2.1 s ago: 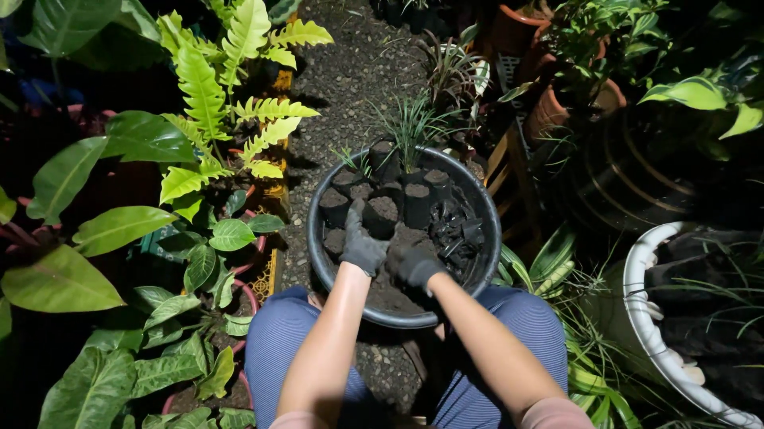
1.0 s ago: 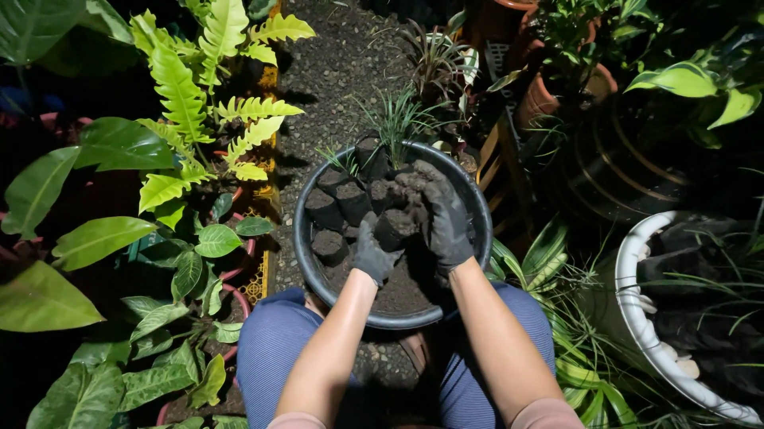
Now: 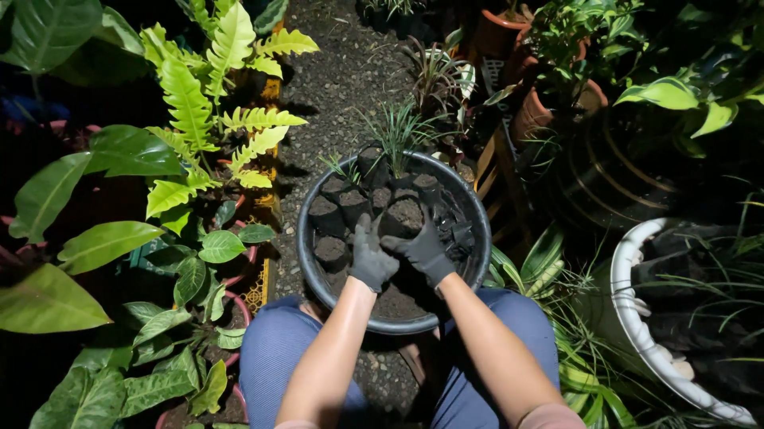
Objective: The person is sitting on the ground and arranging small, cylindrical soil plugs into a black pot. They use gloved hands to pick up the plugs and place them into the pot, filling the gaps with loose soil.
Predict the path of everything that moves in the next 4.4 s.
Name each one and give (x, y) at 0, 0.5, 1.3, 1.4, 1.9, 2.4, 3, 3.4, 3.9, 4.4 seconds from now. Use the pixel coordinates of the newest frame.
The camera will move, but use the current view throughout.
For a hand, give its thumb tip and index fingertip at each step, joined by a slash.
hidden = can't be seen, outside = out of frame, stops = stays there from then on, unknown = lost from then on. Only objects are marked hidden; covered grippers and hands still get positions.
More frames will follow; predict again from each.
black plastic seedling bag: (401, 220) (399, 212) (396, 225) (398, 224) (400, 213) (378, 225) (367, 225) (369, 223) (373, 236) (381, 239)
left hand: (364, 208)/(385, 209) (368, 207)/(389, 210) (366, 217)/(383, 221) (369, 219)/(383, 224) (365, 217)/(379, 217) (354, 214)/(372, 210) (338, 212)/(357, 206) (344, 206)/(364, 212) (349, 222)/(364, 219) (360, 225)/(380, 217)
right hand: (384, 242)/(410, 201) (374, 240)/(418, 194) (389, 237)/(412, 191) (400, 228)/(413, 198) (379, 234)/(417, 196) (392, 229)/(404, 192) (356, 306)/(367, 297) (379, 319)/(380, 312) (404, 245)/(401, 235) (406, 231)/(402, 208)

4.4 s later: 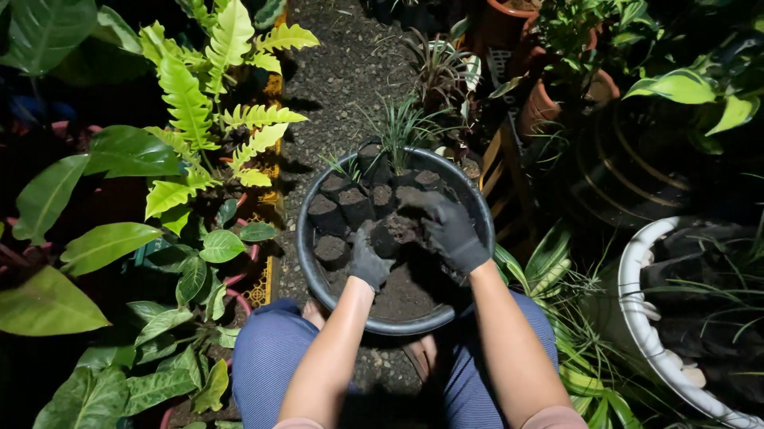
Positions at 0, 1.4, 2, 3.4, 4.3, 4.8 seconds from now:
black plastic seedling bag: (389, 235) (405, 218) (408, 215) (416, 200) (397, 207) (397, 215)
left hand: (368, 220)/(388, 212) (370, 209)/(386, 208) (376, 211)/(393, 207) (375, 187)/(397, 204) (367, 187)/(382, 192) (370, 196)/(386, 200)
right hand: (415, 227)/(410, 203) (383, 241)/(411, 194) (388, 233)/(420, 194) (395, 214)/(428, 178) (398, 297)/(411, 271) (412, 262)/(415, 255)

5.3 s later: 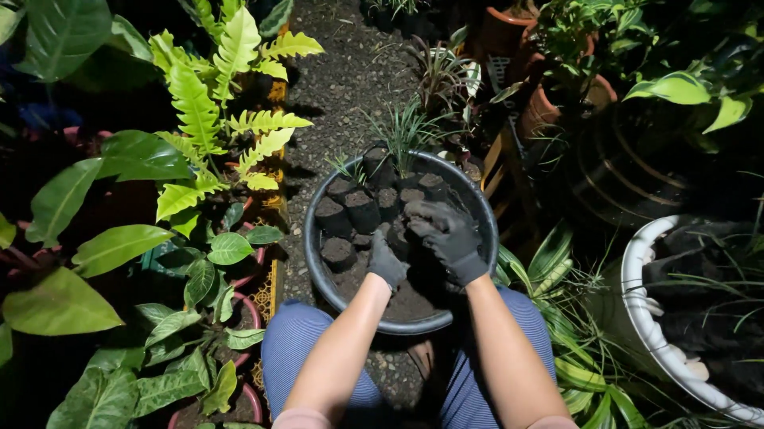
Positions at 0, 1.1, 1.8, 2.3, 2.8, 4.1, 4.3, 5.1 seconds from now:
black plastic seedling bag: (403, 238) (398, 237) (394, 244) (398, 237) (404, 231) (323, 230) (330, 247) (326, 238)
left hand: (390, 216)/(400, 223) (379, 215)/(395, 222) (376, 220)/(393, 223) (378, 218)/(393, 224) (382, 212)/(399, 222) (261, 199)/(275, 186) (310, 186)/(317, 175) (403, 220)/(410, 213)
right hand: (415, 228)/(414, 209) (408, 242)/(400, 207) (392, 244)/(385, 214) (408, 235)/(411, 201) (408, 244)/(417, 205) (325, 253)/(342, 215) (374, 235)/(376, 211) (474, 228)/(469, 213)

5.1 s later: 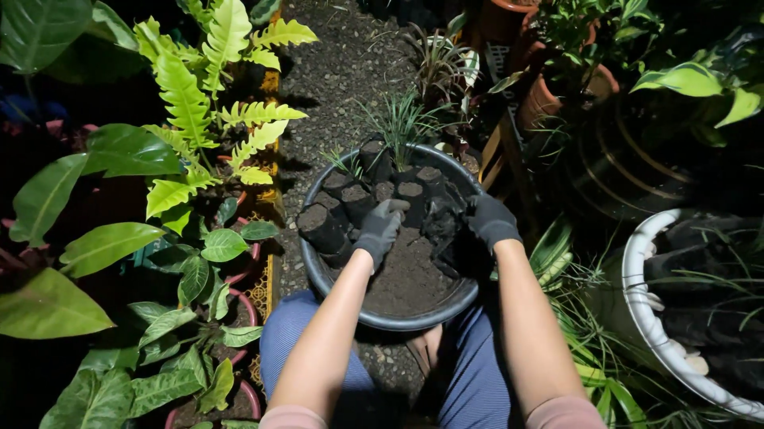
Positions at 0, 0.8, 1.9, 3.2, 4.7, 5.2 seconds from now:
black plastic seedling bag: hidden (450, 216) (423, 213) (412, 219) (415, 209) (417, 207)
left hand: (401, 212)/(407, 205) (399, 216)/(405, 207) (400, 228)/(401, 211) (387, 220)/(390, 216) (374, 214)/(377, 200) (394, 220)/(390, 199)
right hand: (472, 219)/(467, 205) (462, 203)/(464, 195) (461, 196)/(461, 196) (419, 226)/(427, 221) (437, 208)/(458, 181) (476, 195)/(460, 191)

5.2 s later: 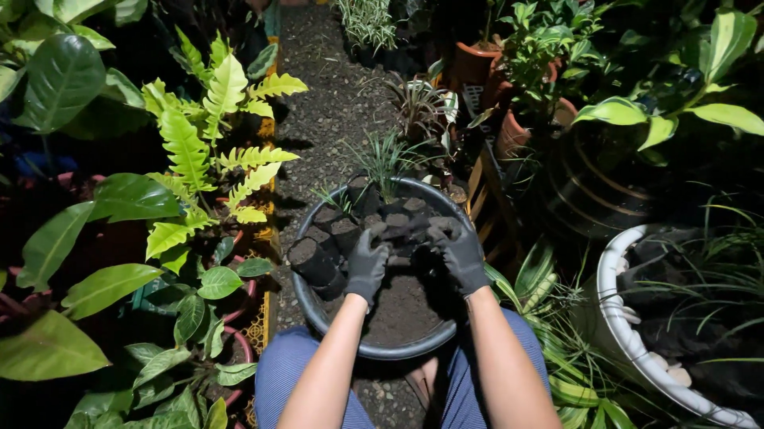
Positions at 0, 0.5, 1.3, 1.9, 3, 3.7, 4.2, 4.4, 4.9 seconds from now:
black plastic seedling bag: (407, 234) (409, 237) (405, 240) (416, 249) (407, 260) (369, 260) (371, 262) (372, 261) (391, 269)
left hand: (385, 246)/(381, 227) (378, 245)/(376, 235) (383, 248)/(382, 237) (384, 251)/(387, 237) (398, 262)/(392, 245) (359, 240)/(362, 237) (360, 247)/(366, 241) (364, 245)/(369, 238) (388, 243)/(387, 236)
right hand: (462, 220)/(447, 217) (448, 220)/(460, 206) (453, 215)/(442, 215) (450, 209)/(453, 220) (410, 245)/(417, 242) (370, 294)/(376, 272) (372, 312)/(372, 300) (376, 319)/(371, 310) (400, 249)/(395, 228)

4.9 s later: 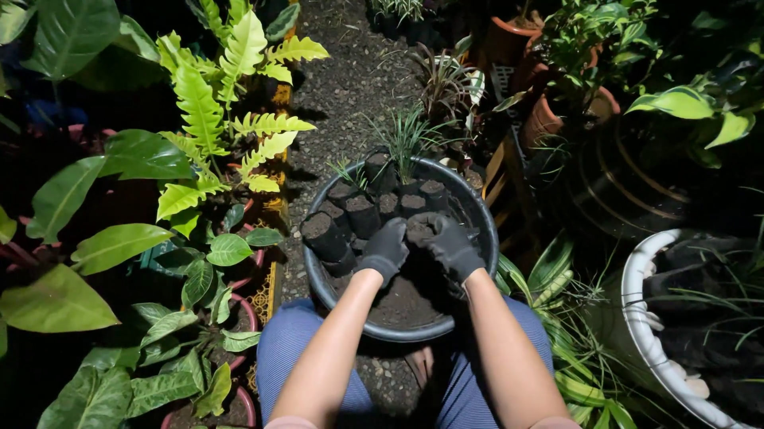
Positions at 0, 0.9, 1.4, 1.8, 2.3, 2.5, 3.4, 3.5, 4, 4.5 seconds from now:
left hand: (406, 225)/(405, 219) (398, 236)/(396, 218) (403, 234)/(401, 213) (402, 234)/(401, 216) (406, 244)/(407, 225) stops
right hand: (418, 233)/(415, 211) (388, 313)/(395, 284) (397, 314)/(391, 283) (400, 287)/(402, 286) (419, 238)/(418, 221) (426, 240)/(424, 220) (430, 238)/(434, 240) (412, 271)/(409, 260) (384, 306)/(382, 293) (415, 252)/(412, 242)

